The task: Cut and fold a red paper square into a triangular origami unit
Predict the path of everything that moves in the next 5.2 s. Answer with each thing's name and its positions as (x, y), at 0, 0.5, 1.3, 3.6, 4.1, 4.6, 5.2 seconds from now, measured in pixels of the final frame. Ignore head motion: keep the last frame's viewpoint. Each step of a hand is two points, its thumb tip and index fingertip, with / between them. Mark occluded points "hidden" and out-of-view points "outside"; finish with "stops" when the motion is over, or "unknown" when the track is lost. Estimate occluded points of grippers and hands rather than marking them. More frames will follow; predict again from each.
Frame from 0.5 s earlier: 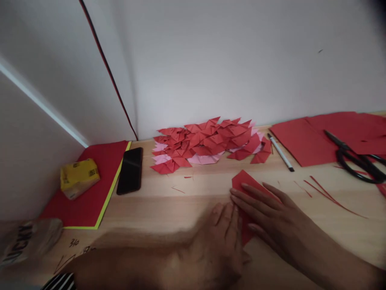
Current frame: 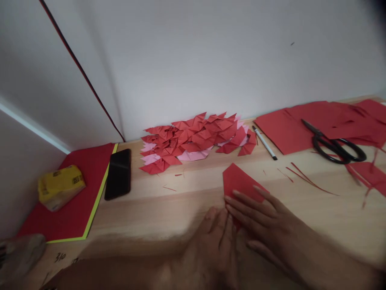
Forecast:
red paper sheet: (240, 192) (238, 199) (243, 204) (213, 143) (219, 144) (224, 148) (224, 149)
black scissors: (332, 144) (332, 144) (332, 144) hidden (276, 187) (274, 187) (272, 186)
left hand: (241, 252)/(237, 228) (247, 261)/(233, 237) (248, 261)/(237, 241) (210, 144)/(204, 152) (217, 144)/(215, 148) (224, 148)/(216, 155) (224, 148)/(217, 154)
right hand: (244, 232)/(226, 209) (241, 202)/(228, 181) (243, 193)/(233, 173) unknown

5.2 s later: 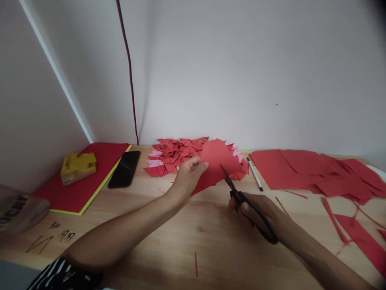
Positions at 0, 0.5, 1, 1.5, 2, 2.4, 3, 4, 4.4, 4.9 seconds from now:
red paper sheet: (213, 164) (213, 164) (216, 169) (218, 172) (219, 172) (221, 177) (222, 178) (225, 187) (225, 187) (224, 193)
left hand: (213, 163)/(208, 168) (212, 163)/(211, 167) (216, 167)/(214, 171) (218, 169)/(216, 172) (218, 170)/(216, 173) (222, 175)/(218, 179) (223, 176)/(220, 180) (228, 184)/(226, 186) (227, 183)/(226, 185) (231, 188)/(229, 190)
right hand: (238, 202)/(234, 215) (234, 202)/(237, 214) (241, 206)/(235, 218) (237, 202)/(239, 217) (237, 203)/(238, 215) (240, 207)/(241, 220) (236, 203)/(245, 219) (237, 208)/(252, 225) (236, 205)/(247, 221) (239, 207)/(249, 222)

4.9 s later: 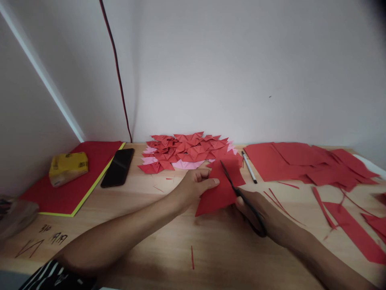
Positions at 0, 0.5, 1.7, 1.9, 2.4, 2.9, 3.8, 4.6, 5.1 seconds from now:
red paper sheet: (218, 187) (220, 189) (220, 191) (220, 194) (221, 197) (202, 177) (179, 154) (202, 196) (199, 196)
black scissors: (242, 198) (242, 198) (242, 198) (244, 199) (244, 198) (260, 179) (266, 175) (286, 178) (289, 185)
left hand: (225, 182)/(223, 184) (226, 184)/(225, 187) (226, 185)/(227, 188) (229, 189)/(228, 191) (230, 190)/(228, 192) (207, 169)/(205, 172) (179, 146)/(175, 151) (202, 185)/(204, 186) (198, 186)/(201, 187)
right hand: (233, 200)/(243, 214) (229, 203)/(245, 213) (231, 202)/(245, 211) (230, 203)/(247, 213) (230, 201)/(248, 211) (247, 183)/(249, 190) (263, 179)/(263, 178) (281, 181)/(298, 189) (218, 201)/(205, 196)

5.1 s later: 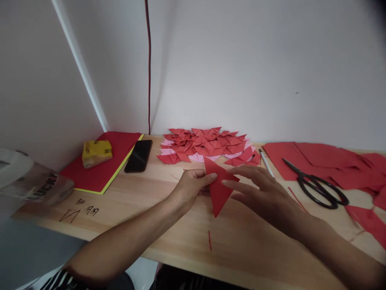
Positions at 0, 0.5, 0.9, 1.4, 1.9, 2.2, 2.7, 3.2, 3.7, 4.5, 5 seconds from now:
red paper sheet: (219, 184) (220, 181) (222, 183) (223, 184) (223, 185) (224, 185) (231, 193) (232, 184) (225, 175) (226, 179) (225, 178)
left hand: (220, 175)/(221, 177) (226, 186)/(229, 187) (227, 188)/(232, 190) (224, 193)/(233, 193) (226, 193)/(232, 197) (225, 193)/(232, 197) (228, 201)/(231, 207) (231, 193)/(226, 205) (224, 182)/(223, 196) (227, 187)/(227, 203) (228, 187)/(227, 201)
right hand: (238, 190)/(226, 184) (232, 184)/(231, 189) (233, 183)/(235, 190) (233, 185)/(238, 193) (233, 186)/(239, 194) (231, 186)/(235, 192) (231, 184)/(234, 193) (237, 180)/(234, 186) (238, 186)/(239, 179) (233, 187)/(240, 192) (235, 185)/(234, 180)

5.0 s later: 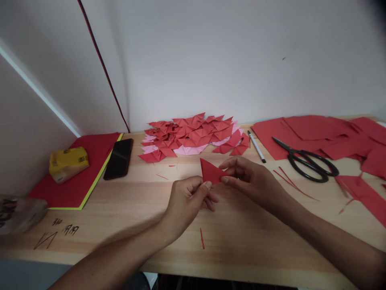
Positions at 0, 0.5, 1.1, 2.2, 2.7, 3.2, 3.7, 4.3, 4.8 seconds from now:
red paper sheet: (211, 172) (214, 175) (219, 173) (207, 170) (218, 177) (216, 177) (213, 178) (224, 190) (222, 198)
left hand: (214, 182)/(215, 197) (215, 184)/(214, 198) (212, 177)/(213, 192) (208, 180)/(201, 190) (221, 191)/(216, 198) (219, 189)/(211, 199) (220, 187)/(214, 197) (222, 201)/(222, 206) (218, 192)/(214, 205)
right hand: (222, 178)/(222, 171) (221, 186)/(224, 188) (219, 183)/(228, 190) (229, 178)/(234, 188) (218, 192)/(224, 196) (221, 192)/(238, 196) (221, 196)/(229, 201) (216, 192)/(226, 193) (221, 183)/(226, 188)

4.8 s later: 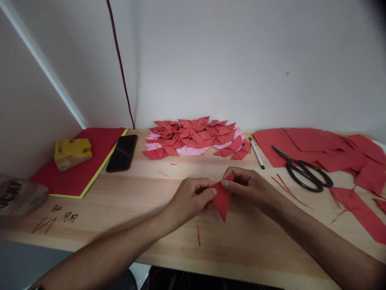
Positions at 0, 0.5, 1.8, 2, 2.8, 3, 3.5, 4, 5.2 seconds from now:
red paper sheet: (221, 197) (216, 200) (211, 194) (212, 192) (214, 203) (215, 201) (216, 203) (217, 199) (218, 197)
left hand: (218, 191)/(213, 203) (215, 189)/(214, 201) (212, 183)/(211, 190) (211, 183)/(209, 190) (216, 189)/(215, 200) (215, 188)/(210, 197) (216, 189)/(213, 198) (216, 184)/(214, 193) (218, 185)/(219, 192)
right hand: (221, 182)/(226, 189) (220, 183)/(224, 192) (221, 186)/(230, 192) (222, 187)/(232, 193) (218, 187)/(235, 197) (219, 187)/(236, 198) (218, 186)/(229, 197) (221, 183)/(239, 193) (219, 183)/(231, 194)

